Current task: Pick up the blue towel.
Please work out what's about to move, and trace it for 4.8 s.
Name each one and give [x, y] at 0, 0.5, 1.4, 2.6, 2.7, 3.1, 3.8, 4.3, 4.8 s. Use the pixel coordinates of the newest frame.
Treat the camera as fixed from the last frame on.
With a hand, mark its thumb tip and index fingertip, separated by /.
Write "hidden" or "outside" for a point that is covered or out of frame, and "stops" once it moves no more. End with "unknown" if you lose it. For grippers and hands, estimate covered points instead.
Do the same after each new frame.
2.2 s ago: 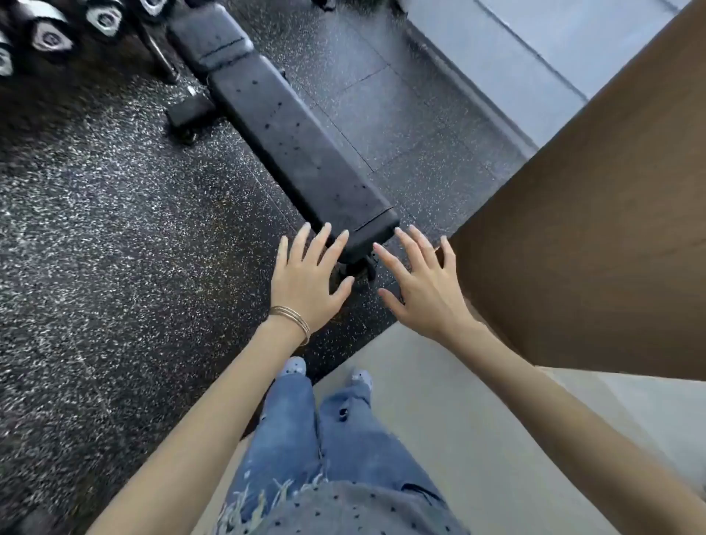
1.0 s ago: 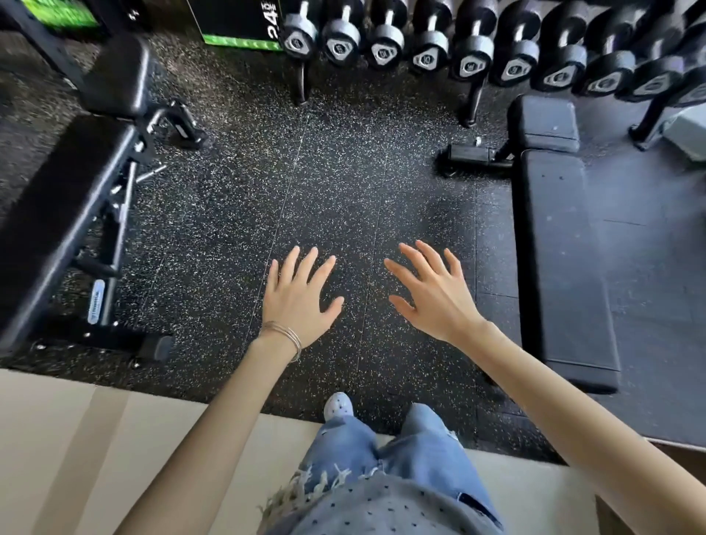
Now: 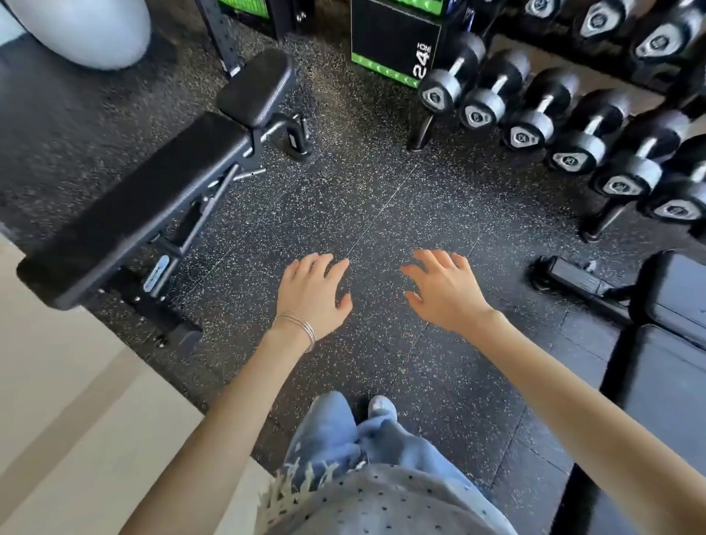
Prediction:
left hand: [349, 290]/[346, 253] [329, 180]/[327, 154] [327, 49]/[324, 34] outside outside outside outside outside outside
right hand: [406, 292]/[403, 264] [372, 194]/[369, 171] [359, 61]/[359, 48] outside outside outside outside outside outside

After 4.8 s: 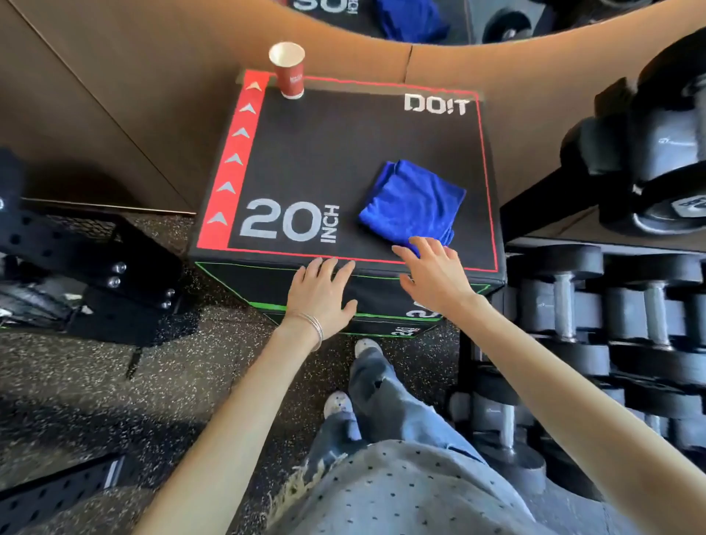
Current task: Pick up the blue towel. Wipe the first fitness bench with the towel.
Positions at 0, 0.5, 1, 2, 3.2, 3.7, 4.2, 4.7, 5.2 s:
blue towel: [413, 204] [413, 204] [413, 204] [405, 225] [233, 445] outside outside outside outside
left hand: [355, 296]/[349, 255] [367, 230]/[360, 197] [369, 230]/[364, 199] [338, 247]/[335, 217] outside outside outside outside outside
right hand: [402, 274]/[398, 244] [401, 210]/[399, 182] [380, 221]/[388, 187] [386, 223]/[391, 215] [229, 477]/[216, 459] outside outside outside outside

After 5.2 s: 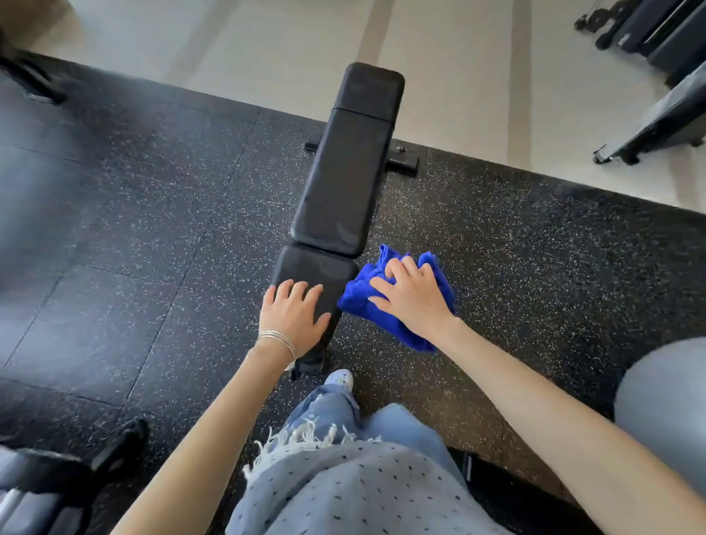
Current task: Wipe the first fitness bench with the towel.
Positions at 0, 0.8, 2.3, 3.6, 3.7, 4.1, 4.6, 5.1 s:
blue towel: [397, 297] [365, 244] [273, 318] [285, 283] [287, 277] [325, 260] [296, 256] [332, 263]
left hand: [327, 310]/[318, 279] [346, 298]/[315, 296] [292, 359]/[253, 360] [290, 322]/[255, 336] [288, 326]/[255, 337] [288, 323]/[255, 336] [286, 322]/[255, 335] [288, 324]/[253, 322]
right hand: [374, 289]/[386, 284] [352, 255]/[349, 245] [256, 325]/[257, 318] [270, 289]/[271, 282] [270, 282]/[270, 275] [316, 260]/[317, 254] [278, 252]/[280, 246] [320, 258]/[325, 249]

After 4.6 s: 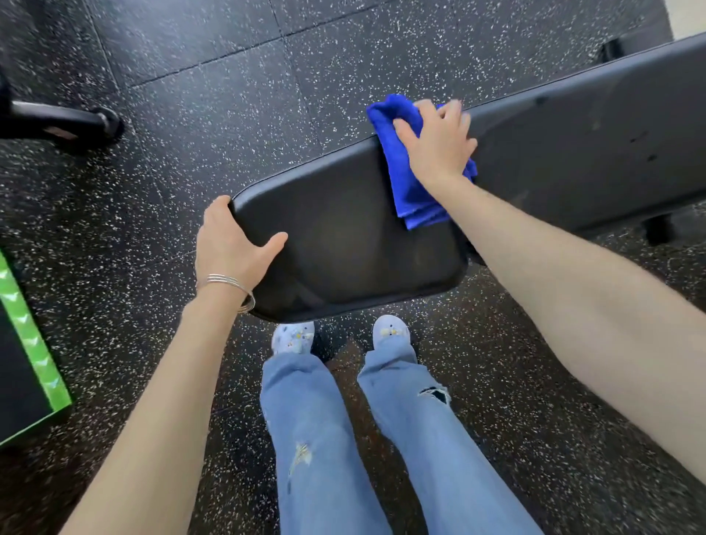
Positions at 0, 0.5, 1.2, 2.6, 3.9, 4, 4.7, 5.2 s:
blue towel: [417, 160] [443, 234] [327, 275] [358, 272] [412, 170] [408, 152] [483, 244] [485, 166]
left hand: [282, 230]/[227, 194] [281, 236]/[248, 173] [261, 215]/[259, 169] [300, 194]/[286, 160] [346, 182]/[313, 150] [349, 179]/[316, 148] [402, 168]/[370, 125] [414, 156]/[386, 118]
right hand: [402, 120]/[416, 116] [438, 206]/[462, 203] [319, 254]/[341, 253] [342, 255]/[361, 251] [399, 147]/[416, 141] [394, 115]/[410, 109] [482, 238]/[499, 233] [460, 150]/[481, 143]

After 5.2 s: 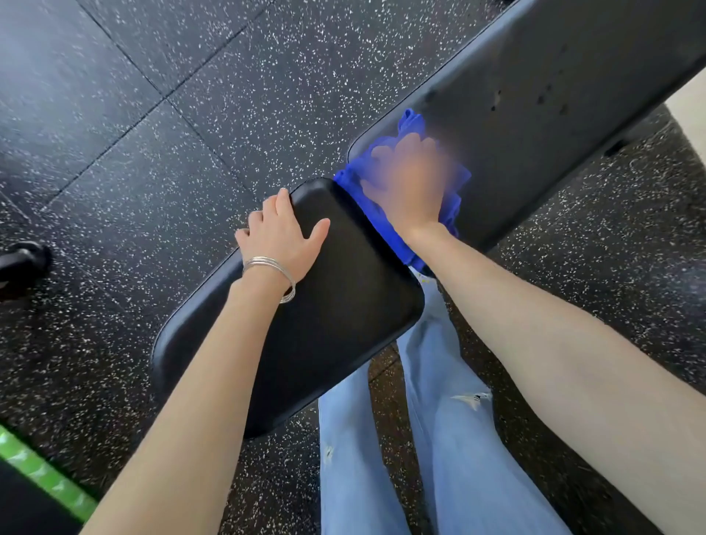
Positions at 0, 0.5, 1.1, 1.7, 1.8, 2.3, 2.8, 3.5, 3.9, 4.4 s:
blue towel: [400, 190] [427, 220] [406, 119] [426, 139] [444, 116] [462, 111] [516, 156] [524, 183] [459, 236] [554, 159]
left hand: [323, 216]/[280, 185] [347, 198]/[311, 165] [347, 198]/[313, 166] [370, 175]/[337, 146] [375, 170]/[342, 135] [387, 166]/[354, 128] [388, 179]/[359, 128] [391, 185]/[368, 132] [395, 183]/[369, 128] [411, 159]/[372, 110]
right hand: [370, 182]/[387, 169] [406, 224]/[414, 205] [380, 100]/[385, 86] [409, 135]/[413, 117] [430, 111]/[435, 94] [429, 123]/[441, 103] [496, 153]/[511, 142] [515, 187]/[529, 167] [442, 248]/[454, 226] [552, 153]/[571, 135]

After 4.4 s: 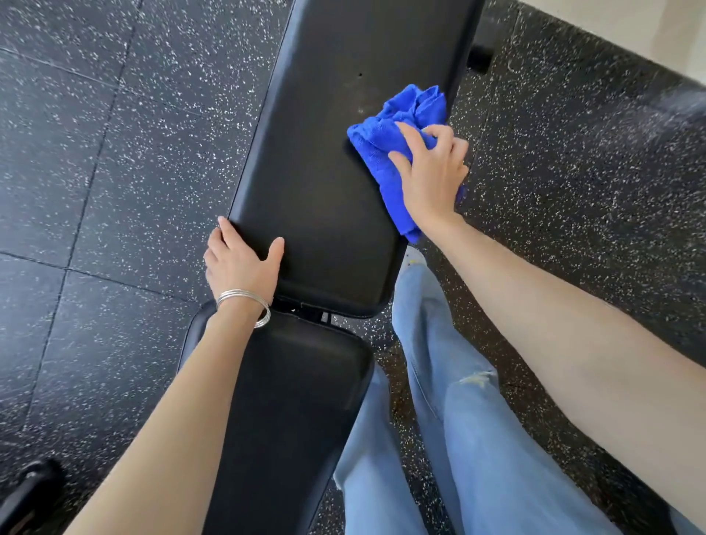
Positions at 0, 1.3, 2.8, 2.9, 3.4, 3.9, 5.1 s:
blue towel: [404, 154] [406, 119] [353, 63] [345, 65] [359, 33] [299, 44] [356, 30]
left hand: [276, 236]/[215, 215] [310, 146]/[243, 128] [279, 156]/[246, 129] [280, 158]/[247, 127] [283, 163]/[245, 129] [280, 163]/[239, 137] [293, 137]/[249, 115]
right hand: [398, 152]/[405, 126] [405, 130]/[397, 107] [327, 94]/[318, 62] [327, 95]/[309, 70] [340, 45]/[340, 3] [279, 69]/[273, 47] [348, 36]/[321, 5]

